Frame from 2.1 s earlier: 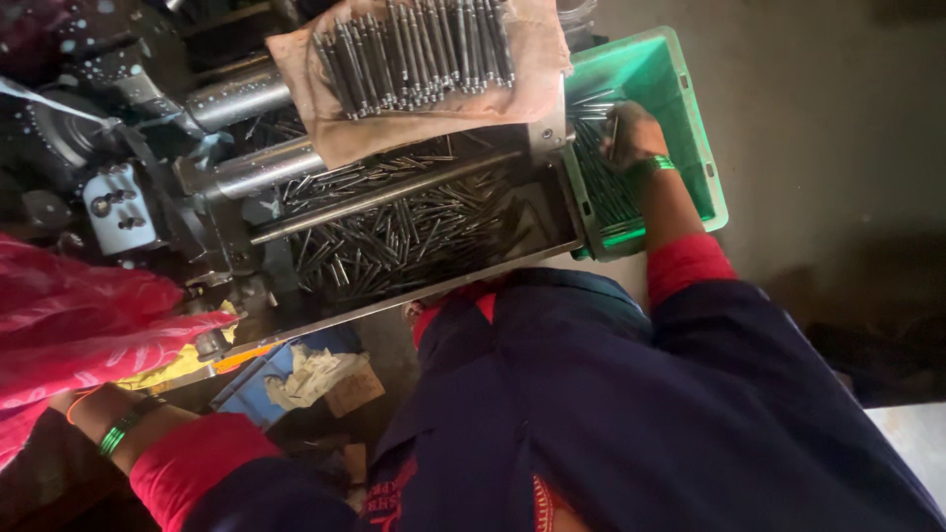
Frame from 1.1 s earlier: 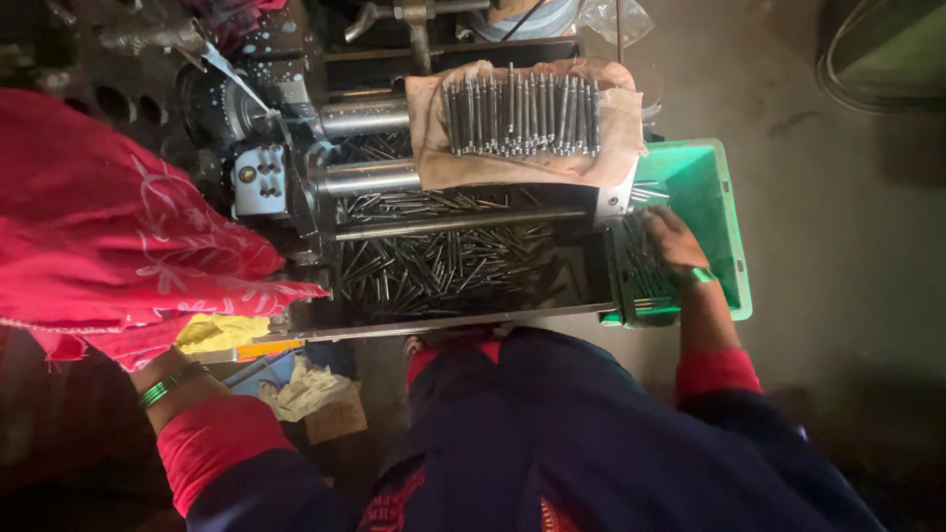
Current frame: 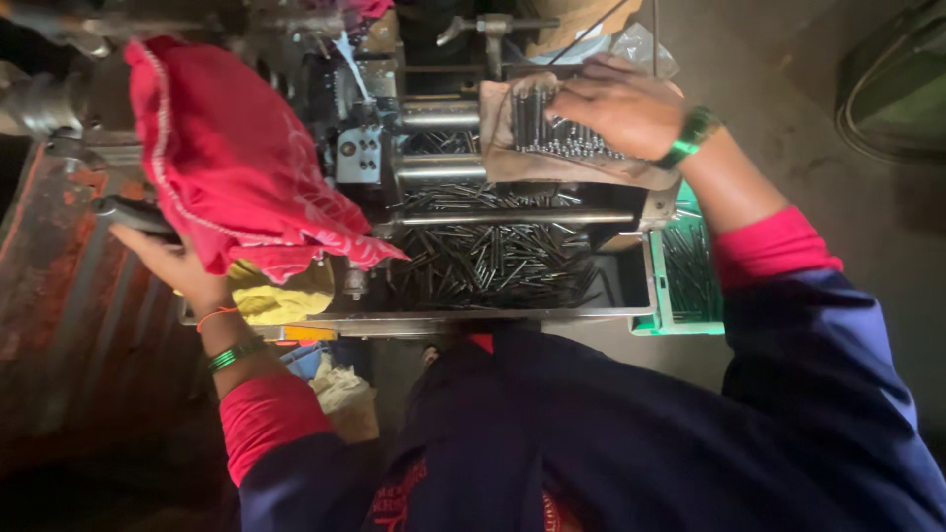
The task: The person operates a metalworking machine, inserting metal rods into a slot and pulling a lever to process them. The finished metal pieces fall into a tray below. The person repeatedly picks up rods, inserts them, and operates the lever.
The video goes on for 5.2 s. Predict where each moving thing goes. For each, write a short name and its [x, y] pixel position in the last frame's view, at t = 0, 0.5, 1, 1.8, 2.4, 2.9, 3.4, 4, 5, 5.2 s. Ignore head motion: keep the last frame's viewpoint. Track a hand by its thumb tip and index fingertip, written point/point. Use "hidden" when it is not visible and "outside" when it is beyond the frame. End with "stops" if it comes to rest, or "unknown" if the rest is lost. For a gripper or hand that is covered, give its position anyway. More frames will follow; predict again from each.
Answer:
black machine lever handle: [136, 214] [123, 214] [122, 213] [117, 215] [111, 218] [104, 219] [98, 219] [85, 213] [68, 207] [72, 207]
thin metal rod: hidden hidden hidden hidden hidden hidden [486, 108] [351, 92] [280, 96] [284, 96]
left hand: [185, 189]/[83, 186] [157, 196]/[101, 180] [158, 199]/[112, 189] [157, 207]/[98, 192] [150, 211]/[103, 199] [143, 214]/[99, 202] [136, 215]/[92, 202] [119, 210]/[85, 200] [104, 202]/[74, 195] [110, 204]/[77, 198]
right hand: [591, 113]/[555, 106] [593, 140]/[539, 131] [543, 147]/[550, 50] [521, 162]/[523, 53] [497, 162]/[495, 88] [485, 162]/[484, 68] [476, 153]/[487, 73] [342, 99]/[345, 89] [282, 96]/[294, 95] [293, 98]/[293, 97]

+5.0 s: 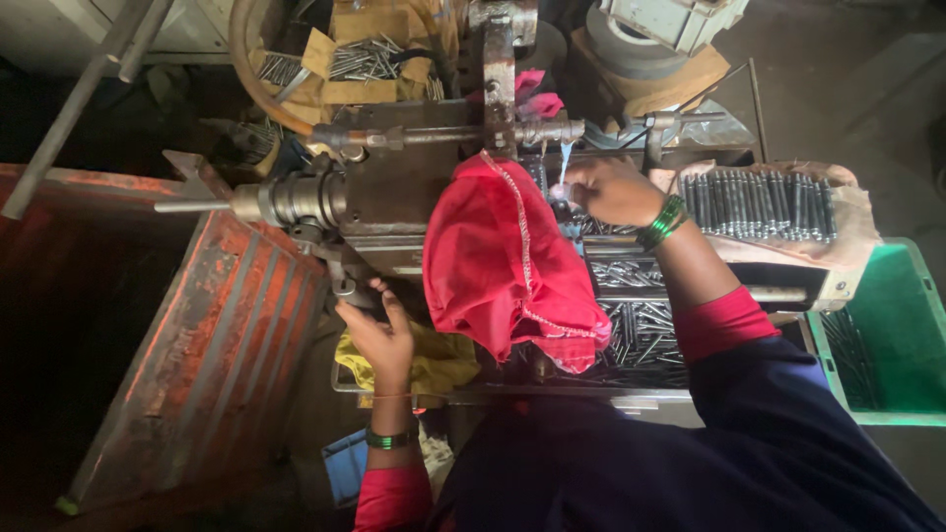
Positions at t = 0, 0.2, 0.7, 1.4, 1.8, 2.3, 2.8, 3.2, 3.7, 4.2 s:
black machine lever handle: [359, 296] [358, 296] [367, 296] [370, 301] [366, 299] [377, 302] [396, 296] [408, 294] stops
thin metal rod: [553, 192] [555, 192] [599, 189] [587, 193] [569, 192] hidden hidden hidden hidden hidden
left hand: [388, 291]/[363, 284] [389, 292]/[361, 286] [393, 294]/[363, 282] [396, 298]/[366, 285] [395, 296]/[366, 285] [403, 297]/[370, 285] [423, 293]/[394, 284] [435, 292]/[413, 283] [437, 287]/[406, 274] [442, 285]/[407, 273]
right hand: [561, 193]/[562, 191] [568, 194]/[560, 192] [611, 189]/[615, 186] [618, 186]/[598, 182] [623, 193]/[587, 174] [629, 207]/[588, 178] [655, 232]/[622, 191] [672, 229]/[635, 189] stops

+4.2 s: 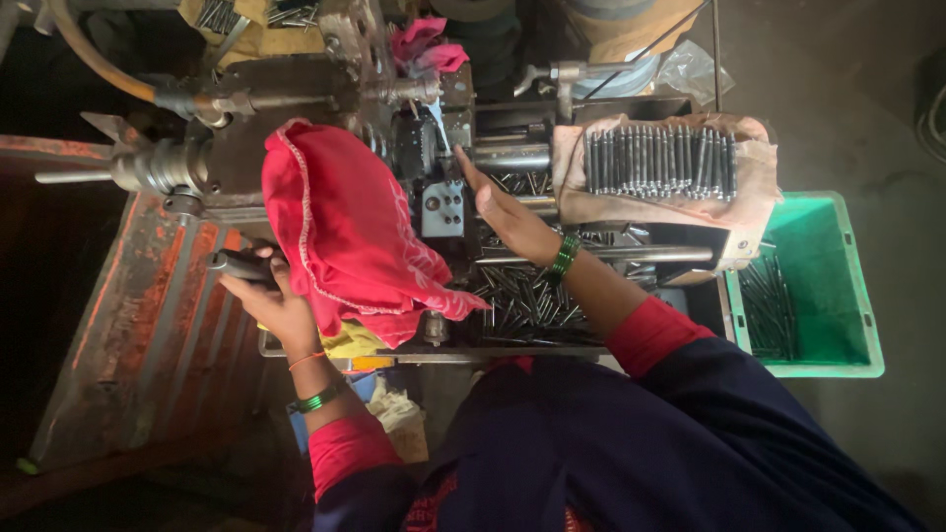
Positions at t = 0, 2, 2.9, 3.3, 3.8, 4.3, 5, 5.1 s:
right hand: [480, 191]/[462, 152] [769, 263]/[783, 245] [749, 252]/[773, 243] [752, 252]/[769, 243] [783, 233]/[806, 239] [844, 226]/[848, 228] [772, 303]/[787, 294] [768, 304]/[781, 297]

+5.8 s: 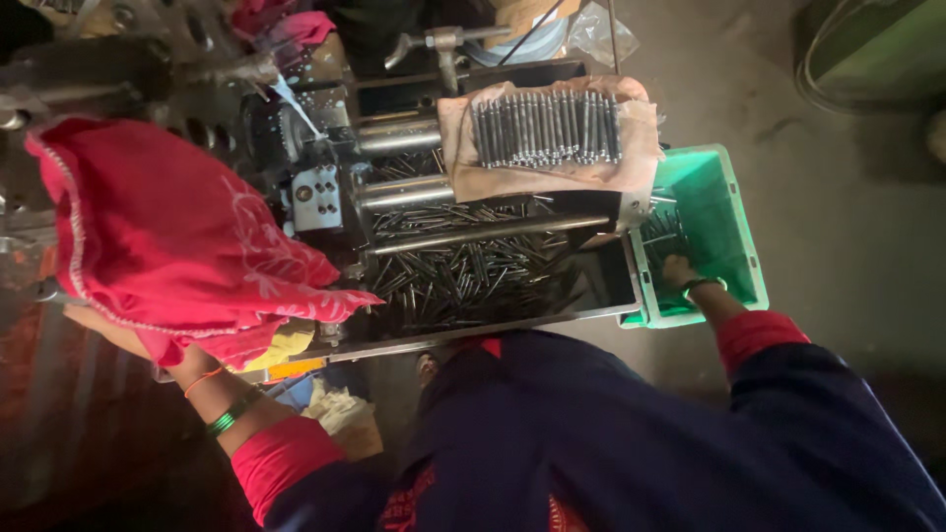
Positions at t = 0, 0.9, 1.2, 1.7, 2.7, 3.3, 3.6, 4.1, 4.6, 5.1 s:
black machine lever handle: [53, 290] [82, 292] [86, 290] [77, 283] hidden [71, 302] [74, 304] [77, 305] [77, 301] [71, 306]
handful of metal rods: hidden [663, 237] [680, 240] [699, 245] [715, 196] [615, 162] [568, 162] [551, 136] [559, 139] hidden
left hand: [98, 257]/[48, 256] [145, 263]/[53, 270] [149, 262]/[46, 273] [117, 251]/[46, 256] [116, 246]/[59, 247] [139, 277]/[41, 287] [124, 279]/[45, 286] [127, 279]/[47, 285] [123, 270]/[32, 284] [125, 280]/[43, 284]
right hand: [649, 257]/[661, 250] [635, 249]/[654, 241] [675, 208]/[664, 211] [713, 212]/[693, 214] [704, 186]/[708, 179] [590, 182]/[602, 149] [567, 179]/[556, 146] [566, 142]/[530, 152] [583, 146]/[530, 133] [537, 167]/[521, 86]

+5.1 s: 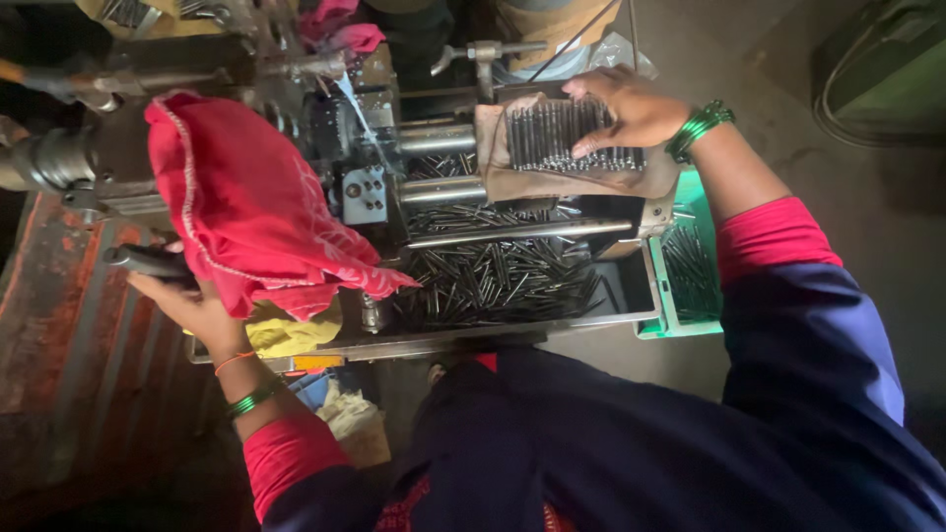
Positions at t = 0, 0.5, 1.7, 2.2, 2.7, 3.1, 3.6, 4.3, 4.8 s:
thin metal rod: hidden [533, 110] [364, 135] [362, 137] [410, 125] [367, 132] [358, 129] hidden hidden
left hand: [196, 242]/[126, 241] [190, 253]/[134, 240] [179, 257]/[132, 243] [179, 259]/[128, 244] [180, 259]/[121, 245] [181, 259]/[127, 243] [178, 256]/[130, 241] stops
right hand: [573, 158]/[560, 85] [525, 102]/[519, 75] [362, 130]/[371, 128] [360, 131]/[382, 139] [418, 103]/[415, 108] [393, 111]/[381, 113] [384, 117]/[373, 116] [363, 128]/[348, 112] [482, 124]/[483, 94]

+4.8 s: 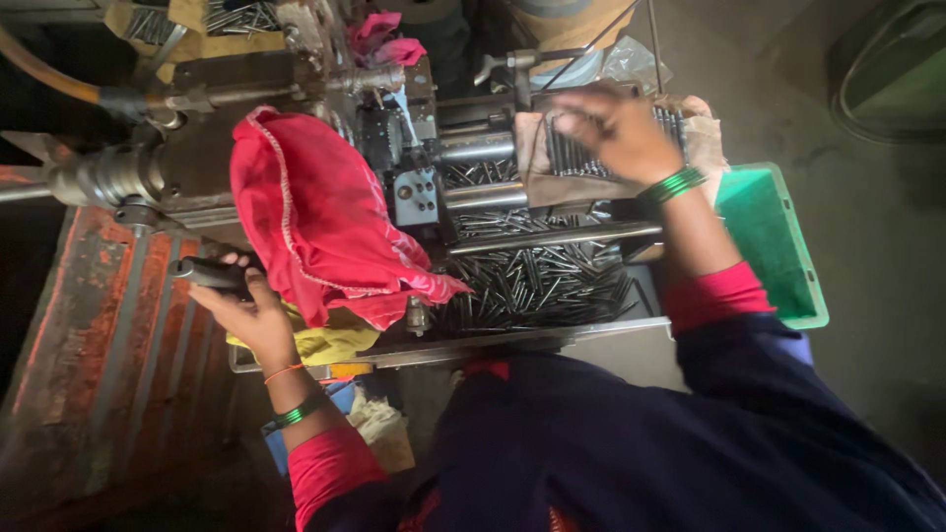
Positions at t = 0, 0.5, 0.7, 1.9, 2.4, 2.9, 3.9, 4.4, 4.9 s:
black machine lever handle: [213, 275] [218, 275] [221, 274] [221, 267] [231, 273] [235, 270] [235, 262] [256, 263] [264, 260]
thin metal rod: hidden hidden hidden [705, 149] [690, 130] [675, 127] [725, 164] hidden hidden
left hand: [250, 271]/[203, 258] [259, 272]/[210, 258] [262, 273]/[211, 256] [276, 253]/[194, 256] [283, 256]/[223, 254] [283, 256]/[223, 254] [277, 235]/[227, 234] [307, 239]/[245, 239] [309, 238]/[241, 239]
right hand: [561, 130]/[559, 100] [616, 161]/[607, 107] [618, 160]/[605, 110] [676, 156]/[685, 132] [661, 163]/[664, 83] [669, 136]/[666, 76] [702, 161]/[713, 148] [664, 181]/[679, 71] [669, 179]/[676, 69]

